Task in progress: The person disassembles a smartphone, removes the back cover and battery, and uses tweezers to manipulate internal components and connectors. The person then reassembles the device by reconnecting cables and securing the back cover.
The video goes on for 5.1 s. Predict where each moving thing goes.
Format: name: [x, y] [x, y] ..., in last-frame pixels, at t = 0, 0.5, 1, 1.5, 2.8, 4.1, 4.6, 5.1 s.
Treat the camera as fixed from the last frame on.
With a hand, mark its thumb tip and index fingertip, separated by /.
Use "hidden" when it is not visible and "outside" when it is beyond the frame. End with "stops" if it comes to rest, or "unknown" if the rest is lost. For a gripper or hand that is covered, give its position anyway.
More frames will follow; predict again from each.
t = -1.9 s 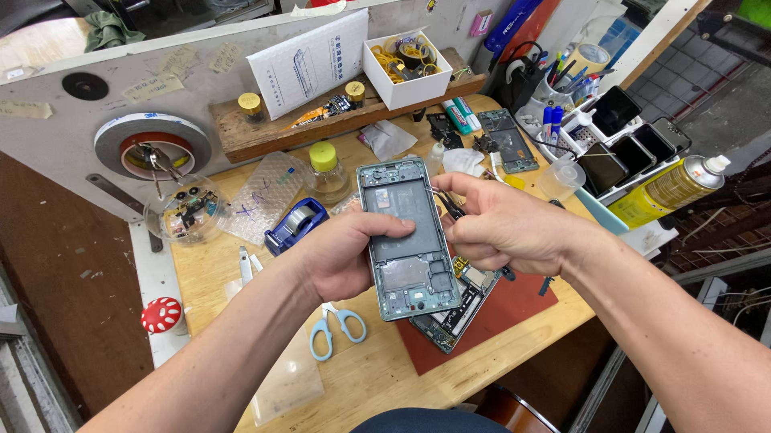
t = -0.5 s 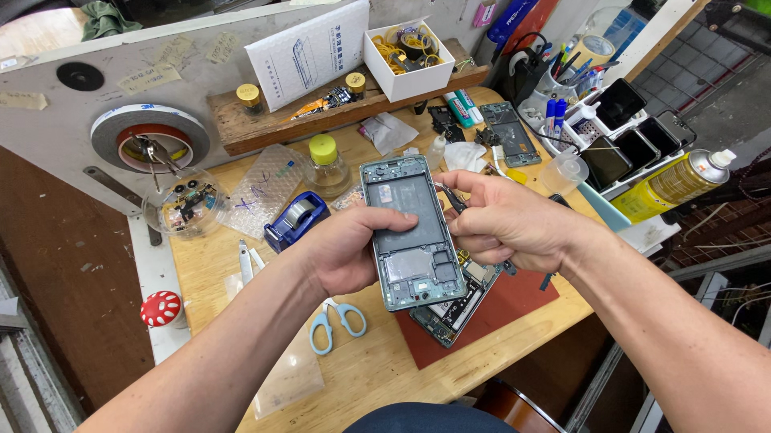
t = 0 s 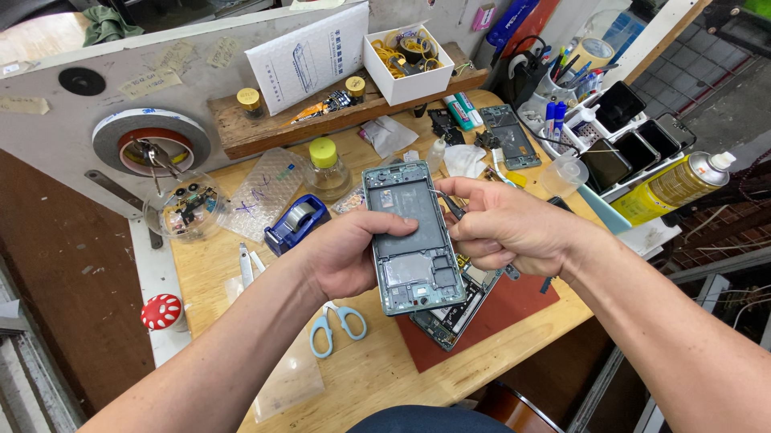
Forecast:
empty teal phone frame: [412, 237] [407, 229] [405, 227] [407, 231] [409, 229] [418, 240] [444, 221] [444, 221]
metal nail clipper: [472, 229] [479, 223] [477, 223] [479, 226] [478, 225] [542, 262] [539, 256] [528, 225]
left hand: [410, 222]/[433, 209] [405, 216]/[423, 206] [409, 216]/[425, 201] [409, 217]/[425, 207] [409, 216]/[428, 207] [405, 242]/[404, 218] [463, 239]/[469, 231] [486, 224]/[486, 212]
right hand: [454, 233]/[421, 193] [454, 223]/[438, 190] [448, 223]/[440, 185] [451, 225]/[442, 189] [451, 223]/[441, 187] [519, 244]/[515, 218] [512, 244]/[509, 214] [498, 229]/[493, 187]

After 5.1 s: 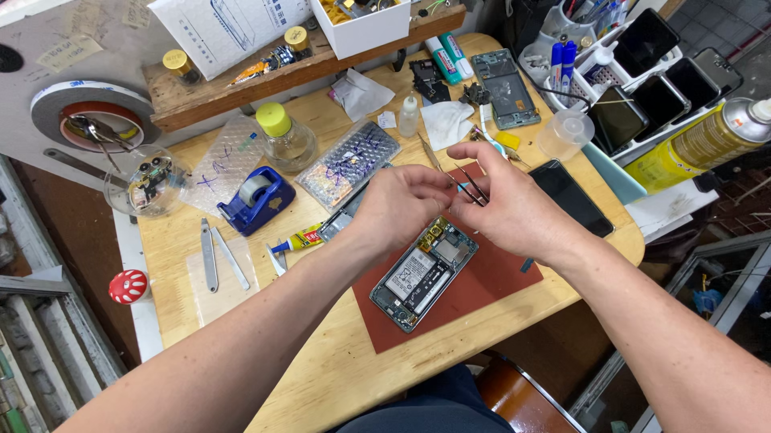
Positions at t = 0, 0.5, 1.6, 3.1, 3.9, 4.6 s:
opened smartphone with battery: [424, 274] [424, 274] [424, 274] [432, 263] [431, 262] [429, 227]
metal nail clipper: [484, 202] [486, 188] [516, 253] [509, 266] stops
tiny phone side button: [453, 196] [463, 186] hidden [479, 171] [484, 181] [443, 201]
left hand: [447, 200]/[452, 184] [444, 201]/[458, 188] [441, 190]/[432, 174] [440, 300]/[403, 256] [431, 266]/[419, 257] [421, 231]/[421, 222]
right hand: [456, 206]/[455, 156] [461, 199]/[462, 163] [505, 219]/[523, 195] [486, 176]/[483, 176] [491, 184]/[485, 186] [451, 202]/[450, 200]

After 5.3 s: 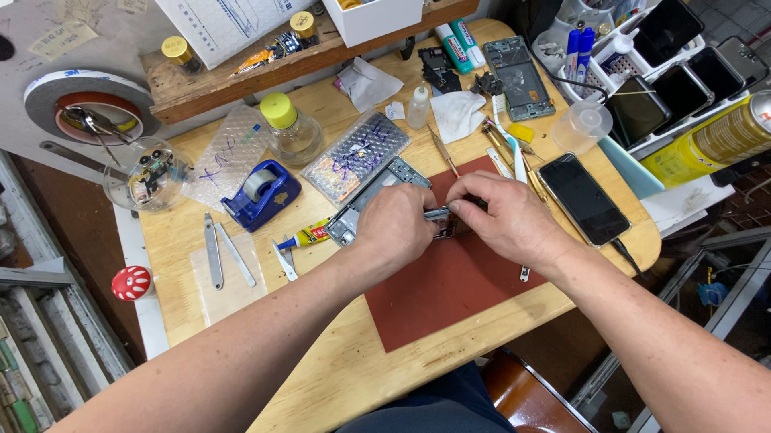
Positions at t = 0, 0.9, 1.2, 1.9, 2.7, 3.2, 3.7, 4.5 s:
opened smartphone with battery: [436, 219] [426, 229] [428, 232] [428, 231] [426, 233] [436, 223] [437, 223] [432, 243]
tiny phone side button: hidden hidden hidden hidden hidden hidden [454, 198] [487, 172]
left hand: [434, 227]/[431, 217] [432, 205]/[434, 211] [439, 209]/[436, 212] [440, 211]/[438, 211] [437, 213]/[438, 214] [441, 232]/[438, 219] [440, 226]/[440, 218] [428, 238]/[431, 229]
right hand: [454, 205]/[454, 202] [454, 211]/[452, 205] [455, 213]/[454, 209] [454, 214]/[455, 207] [454, 213]/[455, 209] [456, 216]/[457, 209] [463, 201]/[464, 198] [493, 176]/[490, 175]

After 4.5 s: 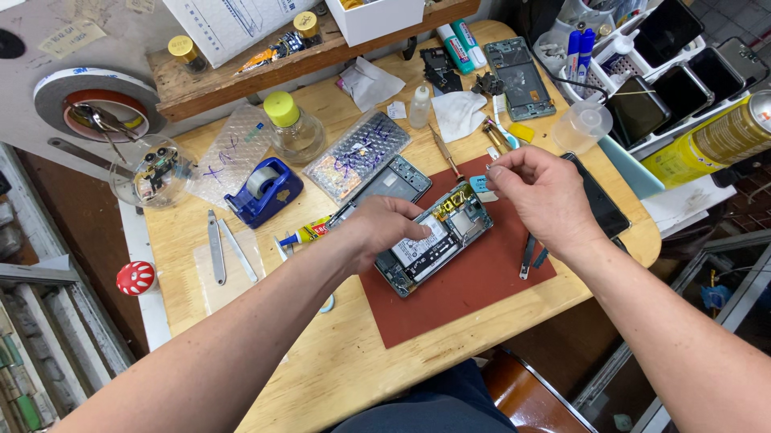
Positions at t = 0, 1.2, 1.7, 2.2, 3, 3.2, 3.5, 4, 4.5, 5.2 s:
opened smartphone with battery: [432, 239] [435, 253] [429, 254] [437, 217] [440, 211] [448, 221] [444, 236] [437, 260] [430, 253] [424, 254]
tiny phone side button: [488, 168] [489, 200] [491, 211] hidden hidden hidden hidden [493, 197] [439, 235] [424, 243]
left hand: [429, 234]/[432, 226] [424, 177]/[433, 238] [428, 250]/[425, 240] [425, 217]/[426, 207] [408, 193]/[434, 201] [362, 167]/[436, 216] [406, 209]/[428, 254] [422, 264]/[442, 238] [414, 258]/[435, 203] [411, 253]/[413, 205]
right hand: [494, 172]/[491, 172] [493, 204]/[490, 203] [496, 214]/[494, 214] [511, 210]/[506, 212] [504, 197]/[498, 196] [516, 199]/[507, 200] [504, 206]/[496, 203] [500, 201]/[494, 198] [446, 238]/[449, 232] [435, 246]/[437, 239]

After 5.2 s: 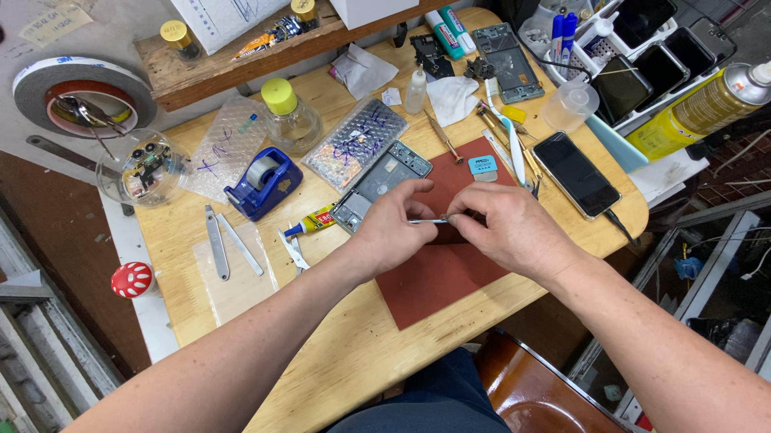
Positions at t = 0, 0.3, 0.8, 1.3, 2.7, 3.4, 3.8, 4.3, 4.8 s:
left hand: [430, 230]/[427, 184] [424, 212]/[426, 183] [439, 211]/[426, 183] stops

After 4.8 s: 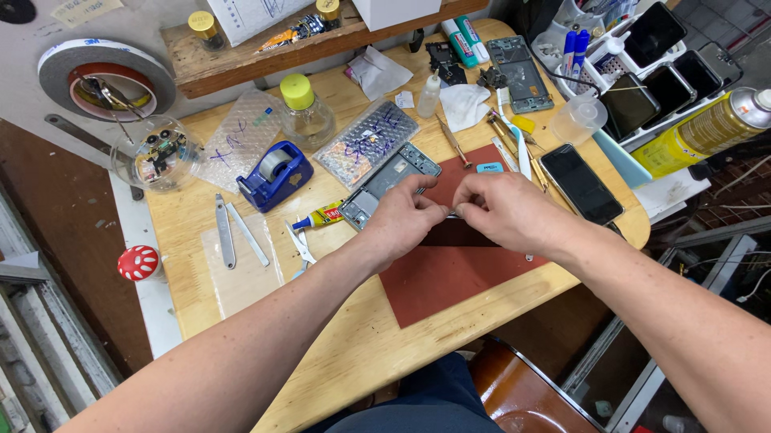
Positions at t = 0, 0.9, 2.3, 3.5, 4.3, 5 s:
right hand: [459, 210]/[461, 207] [463, 213]/[464, 207] [468, 226]/[465, 211] stops

